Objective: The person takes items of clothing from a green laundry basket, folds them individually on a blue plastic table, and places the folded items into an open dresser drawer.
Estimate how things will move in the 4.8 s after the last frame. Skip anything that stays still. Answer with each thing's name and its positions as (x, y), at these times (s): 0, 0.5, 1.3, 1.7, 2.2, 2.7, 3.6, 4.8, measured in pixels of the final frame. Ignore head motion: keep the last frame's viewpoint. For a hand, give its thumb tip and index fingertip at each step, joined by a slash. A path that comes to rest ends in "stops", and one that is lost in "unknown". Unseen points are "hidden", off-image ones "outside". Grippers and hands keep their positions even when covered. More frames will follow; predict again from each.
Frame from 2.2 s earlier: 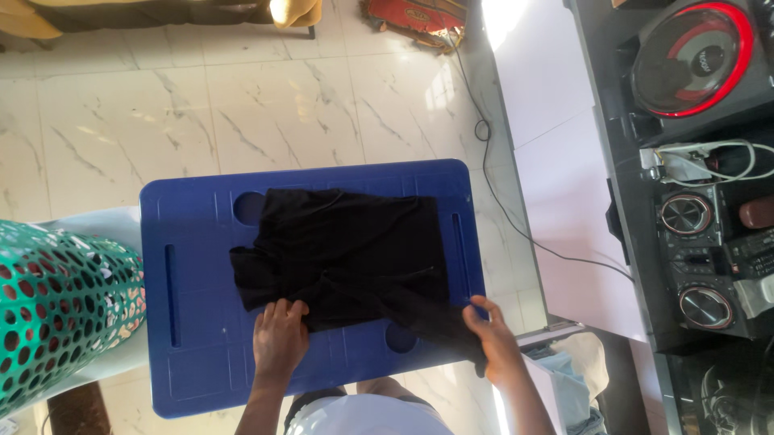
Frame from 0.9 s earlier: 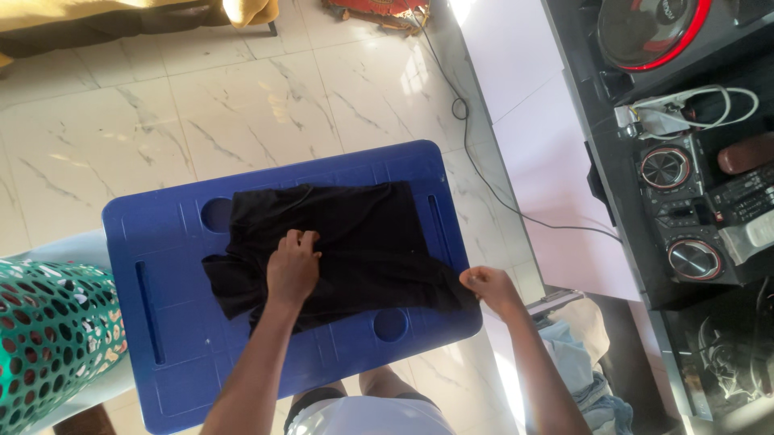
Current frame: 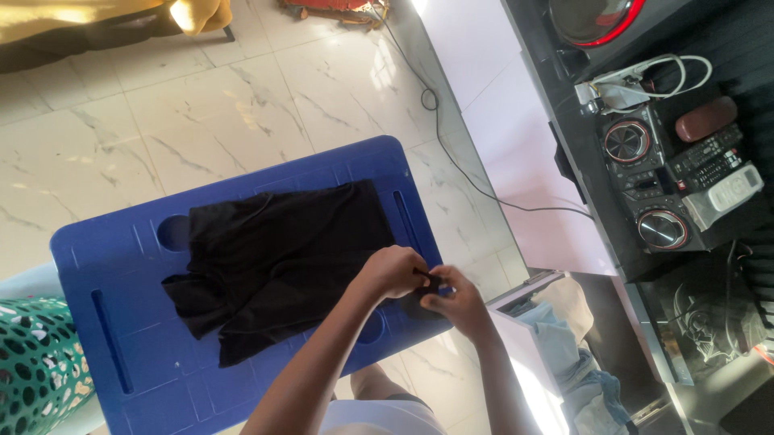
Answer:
black long-sleeved top: (296, 263) (288, 259) (287, 246) (287, 253) (286, 254) (292, 256) (293, 254) (291, 264)
left hand: (428, 282)/(426, 276) (417, 259)/(427, 255) (305, 251)/(313, 247) (315, 264)/(317, 257) (303, 287)/(294, 277) (379, 256)/(369, 246) (337, 272)/(317, 266) (243, 213)/(238, 197)
right hand: (424, 300)/(430, 277) (443, 297)/(455, 280) (342, 310)/(355, 301) (371, 287)/(386, 284) (385, 294)/(382, 288) (385, 302)/(391, 298) (386, 300)/(399, 287) (359, 188)/(363, 183)

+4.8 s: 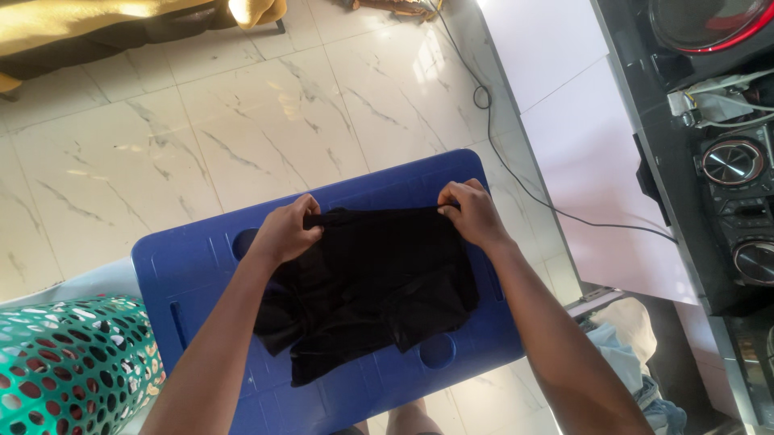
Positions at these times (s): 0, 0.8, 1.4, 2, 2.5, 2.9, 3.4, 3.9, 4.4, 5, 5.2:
black long-sleeved top: (369, 284) (368, 300) (381, 302) (381, 307) (363, 300) (364, 302) (372, 296) (361, 314) (368, 312) (372, 307) (375, 307)
left hand: (321, 230)/(314, 212) (274, 286)/(270, 267) (265, 303)/(269, 295) (318, 289)/(324, 276) (288, 278)/(277, 266) (178, 287)/(157, 275) (281, 431)/(274, 396) (263, 418)/(262, 396) (328, 379)/(322, 362) (311, 285)/(306, 286) (310, 283)/(306, 289)
right hand: (439, 208)/(443, 204) (459, 253)/(444, 243) (318, 273)/(319, 269) (331, 284)/(337, 276) (386, 262)/(403, 228) (388, 266)/(406, 233) (305, 365)/(306, 357) outside/(281, 426) (341, 396)/(337, 336) (485, 271)/(489, 262) (509, 278)/(540, 254)

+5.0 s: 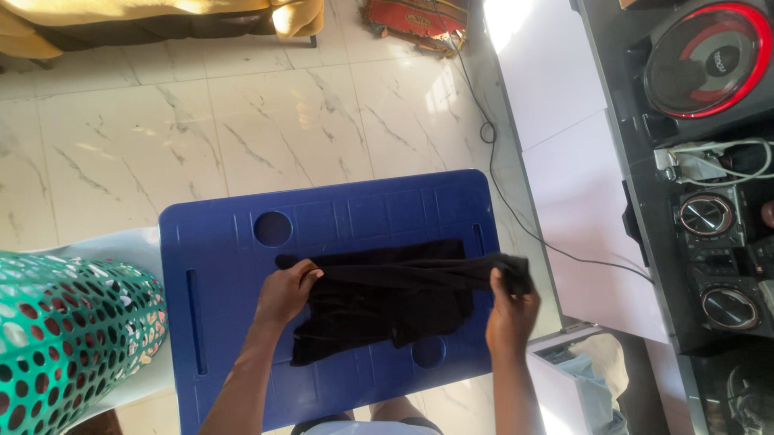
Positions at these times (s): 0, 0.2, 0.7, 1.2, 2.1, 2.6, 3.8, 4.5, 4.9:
black long-sleeved top: (381, 296) (384, 295) (383, 294) (382, 293) (386, 291) (382, 289) (419, 288) (417, 291) (402, 288)
left hand: (323, 269)/(317, 272) (323, 267)/(317, 274) (320, 271)/(323, 270) (323, 252)/(315, 256) (365, 296)/(359, 295) (358, 302)/(354, 291) (508, 273)/(507, 261) (506, 245)/(515, 247) (432, 236)/(423, 224)
right hand: (492, 271)/(496, 264) (515, 279)/(545, 260) (511, 313)/(518, 301) (503, 257)/(501, 268) (505, 258)/(513, 231) (504, 263)/(511, 245) (526, 289)/(535, 284) (501, 275)/(523, 278) (512, 249)/(509, 250)

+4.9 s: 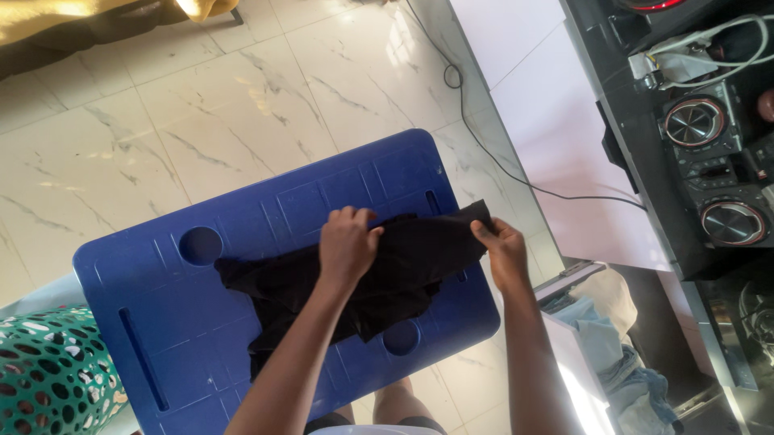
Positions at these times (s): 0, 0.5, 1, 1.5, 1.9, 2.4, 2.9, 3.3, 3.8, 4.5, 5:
black long-sleeved top: (360, 288) (354, 285) (350, 292) (343, 298) (333, 289) (335, 292) (338, 292) (340, 301) (342, 298) (339, 292) (329, 291)
left hand: (382, 228)/(372, 216) (358, 237)/(350, 234) (357, 248)/(362, 248) (350, 255)/(350, 236) (320, 322)/(297, 312) (304, 332)/(283, 329) (296, 346)/(289, 339) (312, 377)/(309, 371) (303, 365)/(303, 359) (329, 349)/(324, 330) (279, 329)/(277, 334)
right hand: (474, 224)/(473, 224) (478, 221)/(476, 216) (390, 263)/(393, 254) (386, 270)/(387, 263) (401, 297)/(425, 272) (413, 293)/(423, 284) (423, 304)/(430, 298) (478, 335)/(472, 332) (411, 309)/(417, 295) (405, 350)/(413, 318) (328, 273)/(339, 274)

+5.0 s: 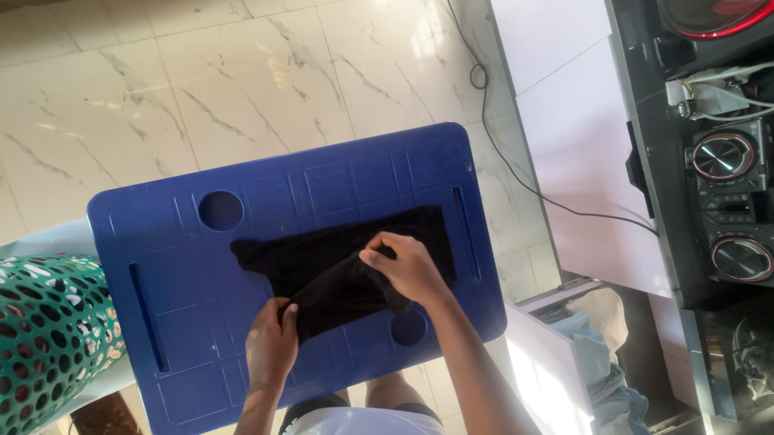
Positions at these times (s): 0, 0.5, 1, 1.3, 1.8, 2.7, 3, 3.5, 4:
black long-sleeved top: (351, 272) (349, 267) (351, 255) (350, 257) (363, 256) (356, 258) (352, 266) (354, 272) (361, 273)
left hand: (294, 305)/(290, 309) (288, 321)/(294, 330) (339, 307)/(338, 292) (341, 288)/(337, 289) (349, 285)/(345, 287) (364, 343)/(359, 299) (332, 334)/(319, 302) (310, 315)/(291, 296) (300, 322)/(289, 315)
right hand: (358, 254)/(367, 256) (374, 272)/(361, 269) (349, 307)/(357, 297) (407, 296)/(423, 285) (454, 264)/(457, 259) (411, 293)/(425, 251) (375, 257)/(396, 236) (505, 223)/(500, 212) (539, 233)/(526, 228)

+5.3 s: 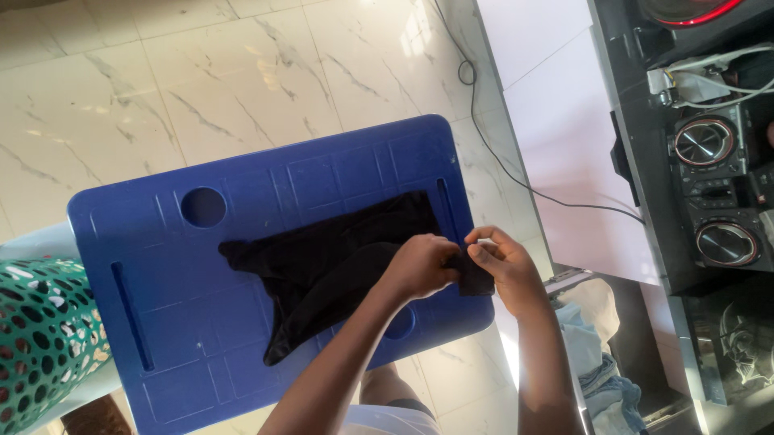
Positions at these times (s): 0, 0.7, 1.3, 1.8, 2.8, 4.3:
black long-sleeved top: (336, 268) (349, 260) (347, 259) (363, 266) (345, 257) (330, 264)
left hand: (458, 282)/(454, 265) (472, 264)/(473, 231) (496, 248)/(501, 236) (418, 236)/(410, 236) (384, 298)/(362, 255) (420, 227)/(408, 209)
right hand: (475, 248)/(470, 243) (475, 266)/(481, 262) (483, 257)/(487, 242) (522, 229)/(503, 225) (499, 222)/(493, 216) (428, 257)/(438, 246)

